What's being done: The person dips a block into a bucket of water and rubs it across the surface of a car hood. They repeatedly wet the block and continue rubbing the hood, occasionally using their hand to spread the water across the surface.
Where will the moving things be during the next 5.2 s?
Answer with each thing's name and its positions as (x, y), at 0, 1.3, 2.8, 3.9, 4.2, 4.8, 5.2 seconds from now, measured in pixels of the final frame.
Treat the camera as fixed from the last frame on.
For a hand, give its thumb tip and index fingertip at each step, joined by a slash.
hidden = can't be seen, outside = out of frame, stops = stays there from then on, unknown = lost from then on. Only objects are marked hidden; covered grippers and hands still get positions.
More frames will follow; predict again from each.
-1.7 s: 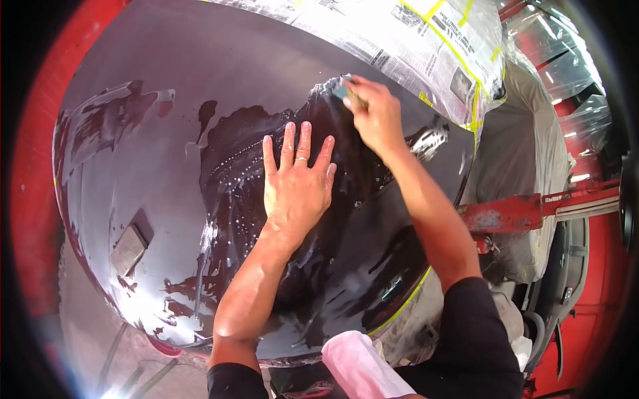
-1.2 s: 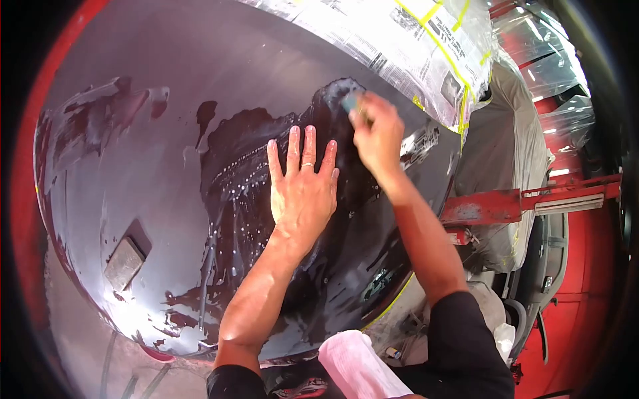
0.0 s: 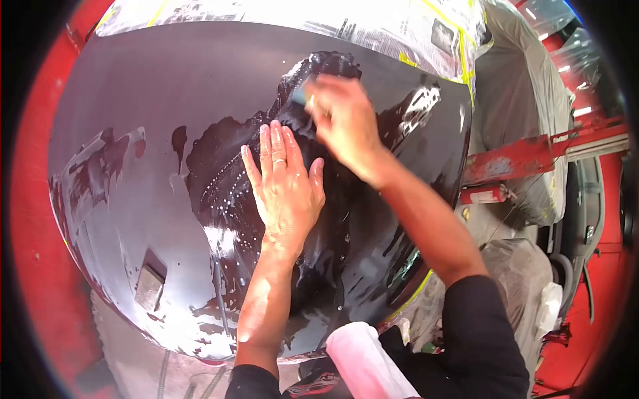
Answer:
small blue-gray sanding block: (304, 97) (322, 118) (310, 75) (321, 86) (317, 79) (327, 91) (317, 78)
right hand: (314, 103)/(307, 86) (329, 130)/(318, 112) (319, 83)/(307, 64) (329, 101)/(323, 82) (328, 92)/(320, 75) (340, 92)/(326, 79) (332, 85)/(318, 71)

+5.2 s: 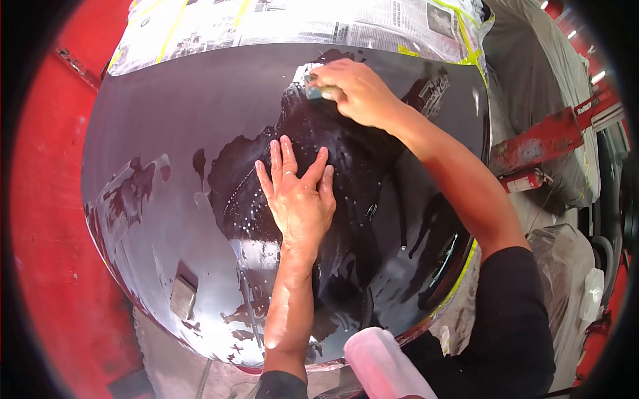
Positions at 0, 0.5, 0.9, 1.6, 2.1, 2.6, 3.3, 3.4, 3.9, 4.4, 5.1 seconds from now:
small blue-gray sanding block: (316, 87) (327, 112) (312, 76) (325, 46) (330, 52) (326, 46) (312, 44) (331, 50) (322, 45) (349, 52) (343, 54)
right hand: (331, 91)/(315, 80) (342, 123)/(325, 109) (326, 84)/(316, 71) (336, 46)/(327, 34) (341, 51)/(328, 43) (340, 45)/(323, 38) (321, 45)/(309, 38) (343, 53)/(331, 42) (334, 44)/(315, 34) (354, 54)/(340, 43) (349, 57)/(338, 49)

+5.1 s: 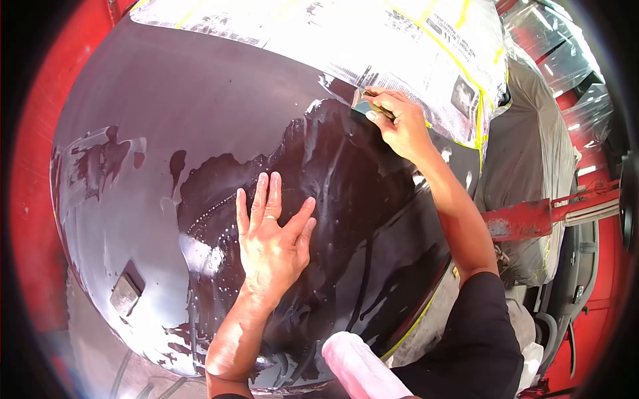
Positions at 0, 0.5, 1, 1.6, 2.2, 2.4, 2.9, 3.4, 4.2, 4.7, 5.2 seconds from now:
small blue-gray sanding block: (366, 104) (342, 85) (369, 98) (370, 99) (369, 99) (344, 83) (370, 99) (338, 82) (317, 98) (328, 172) (290, 100)
right hand: (369, 110)/(363, 97) (354, 88)/(341, 73) (377, 105)/(366, 91) (374, 106)/(369, 94) (378, 105)/(370, 95) (358, 89)/(344, 76) (379, 104)/(367, 92) (350, 87)/(342, 77) (329, 105)/(319, 93) (338, 186)/(327, 171) (297, 106)/(292, 90)

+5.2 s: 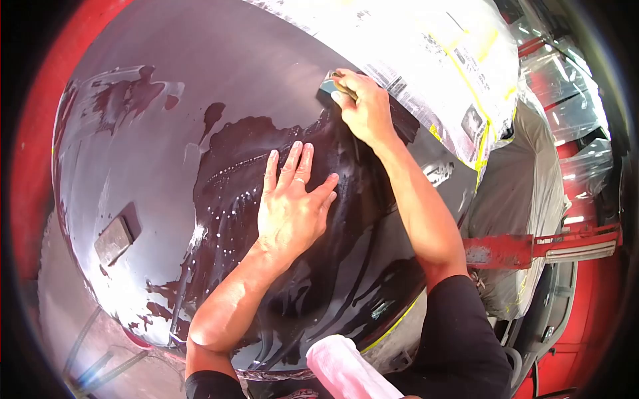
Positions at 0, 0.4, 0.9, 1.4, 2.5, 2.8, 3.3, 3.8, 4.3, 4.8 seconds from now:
small blue-gray sanding block: (334, 86) (331, 87) (342, 116) (334, 87) (356, 115) (350, 114) (339, 95) (332, 94) (355, 119) (336, 89)
right hand: (340, 92)/(339, 78) (339, 94)/(337, 79) (346, 123)/(346, 111) (342, 96)/(341, 82) (351, 117)/(351, 100) (348, 119)/(348, 97) (344, 102)/(342, 86) (339, 99)/(337, 82) (359, 124)/(356, 106) (347, 100)/(342, 84)

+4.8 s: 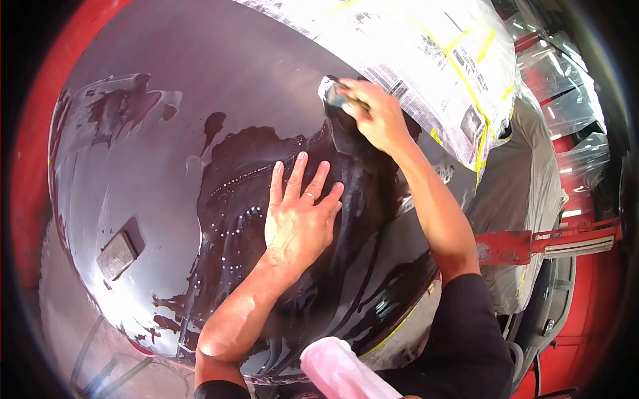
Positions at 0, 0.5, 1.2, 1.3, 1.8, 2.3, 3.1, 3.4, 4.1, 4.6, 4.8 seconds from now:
small blue-gray sanding block: (338, 96) (347, 105) (347, 101) (344, 90) (342, 91) (340, 118) (332, 168) (373, 240) (347, 146) (340, 95) (339, 105)
left hand: (335, 204)/(339, 186) (334, 203)/(336, 186) (330, 203)/(333, 184) (331, 205)/(332, 187) (329, 200)/(331, 184) (332, 204)/(334, 186) (288, 169)/(285, 152) (379, 259)/(361, 197) (341, 161)/(354, 135) (333, 107)/(346, 93) (328, 123)/(345, 107)
right hand: (349, 107)/(345, 90) (351, 115)/(347, 100) (348, 108)/(348, 95) (343, 98)/(344, 82) (344, 100)/(345, 86) (343, 125)/(342, 111) (340, 173)/(337, 159) (390, 209)/(371, 206) (436, 157)/(440, 149) (427, 225)/(447, 210) (428, 222)/(450, 208)

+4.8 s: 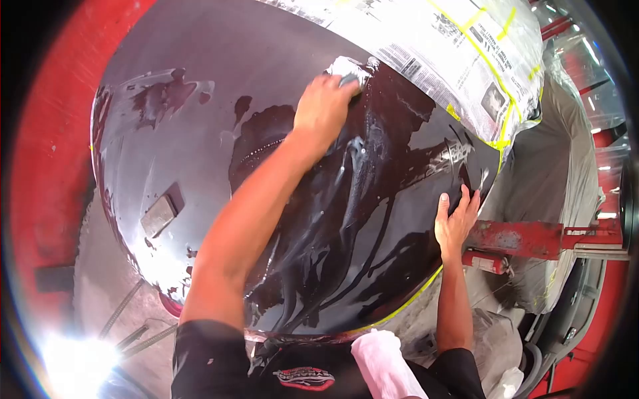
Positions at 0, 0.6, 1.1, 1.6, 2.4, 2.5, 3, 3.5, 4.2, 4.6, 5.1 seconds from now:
small blue-gray sanding block: (347, 84) (352, 71) (343, 94) (356, 70) (353, 93) (353, 106) (350, 66) (346, 91) (351, 78) (351, 70) (344, 98)
left hand: (339, 100)/(353, 85) (349, 77)/(361, 67) (338, 104)/(352, 90) (350, 78)/(363, 66) (345, 100)/(362, 91) (346, 115)/(362, 105) (350, 73)/(359, 63) (346, 98)/(357, 88) (346, 84)/(357, 73) (348, 83)/(358, 71) (342, 105)/(352, 95)

